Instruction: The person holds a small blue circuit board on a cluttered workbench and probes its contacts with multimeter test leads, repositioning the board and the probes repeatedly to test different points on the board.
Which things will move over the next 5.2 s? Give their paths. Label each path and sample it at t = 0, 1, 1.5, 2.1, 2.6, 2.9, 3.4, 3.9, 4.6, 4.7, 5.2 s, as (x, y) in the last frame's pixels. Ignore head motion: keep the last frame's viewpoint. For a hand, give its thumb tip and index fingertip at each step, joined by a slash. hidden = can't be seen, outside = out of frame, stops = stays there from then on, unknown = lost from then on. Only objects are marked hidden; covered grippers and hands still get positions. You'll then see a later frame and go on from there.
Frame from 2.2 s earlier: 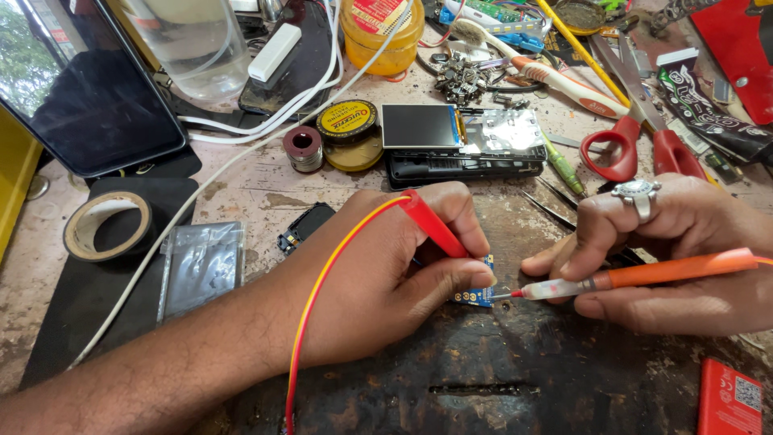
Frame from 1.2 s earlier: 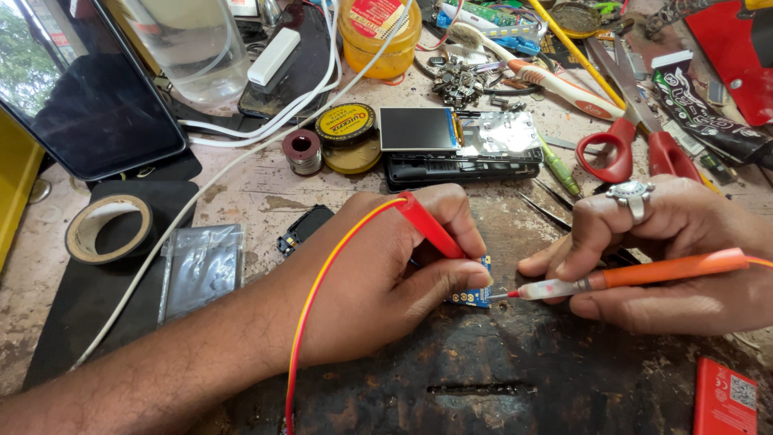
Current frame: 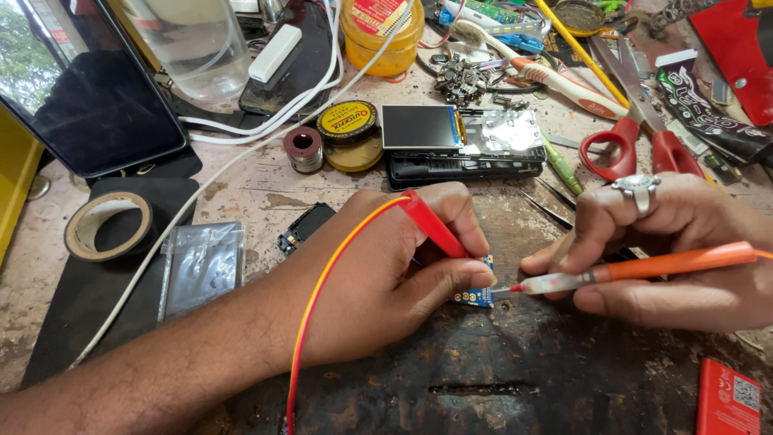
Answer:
red test probe: (434, 225) (432, 237) (430, 238) (433, 244) (430, 243) (431, 243) (432, 243) (428, 237) stops
right hand: (595, 297)/(582, 289) (568, 289)/(553, 266) (567, 287)/(561, 258) (563, 289)/(554, 267) (562, 290)/(543, 272) (563, 291)/(546, 268) (563, 289)/(551, 267) stops

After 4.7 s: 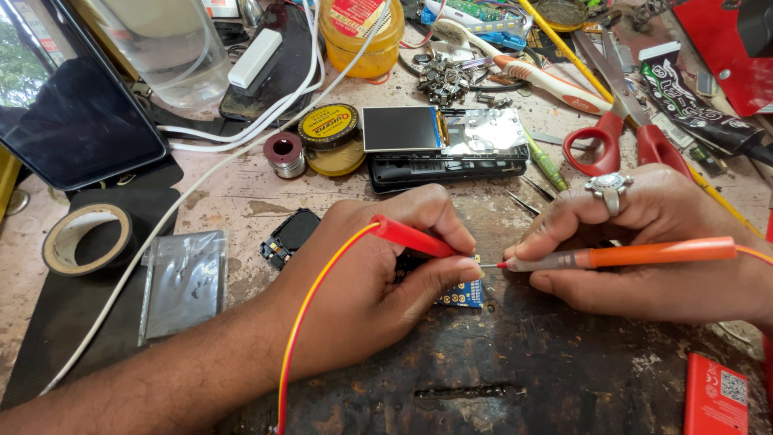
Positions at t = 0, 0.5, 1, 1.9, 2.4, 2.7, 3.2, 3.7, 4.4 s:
right hand: (556, 284)/(547, 260) (556, 284)/(545, 265) (555, 282)/(540, 261) (560, 283)/(545, 263) (557, 281)/(559, 257) (560, 280)/(562, 266) (557, 284)/(536, 269) (552, 284)/(545, 267) (559, 284)/(546, 265)

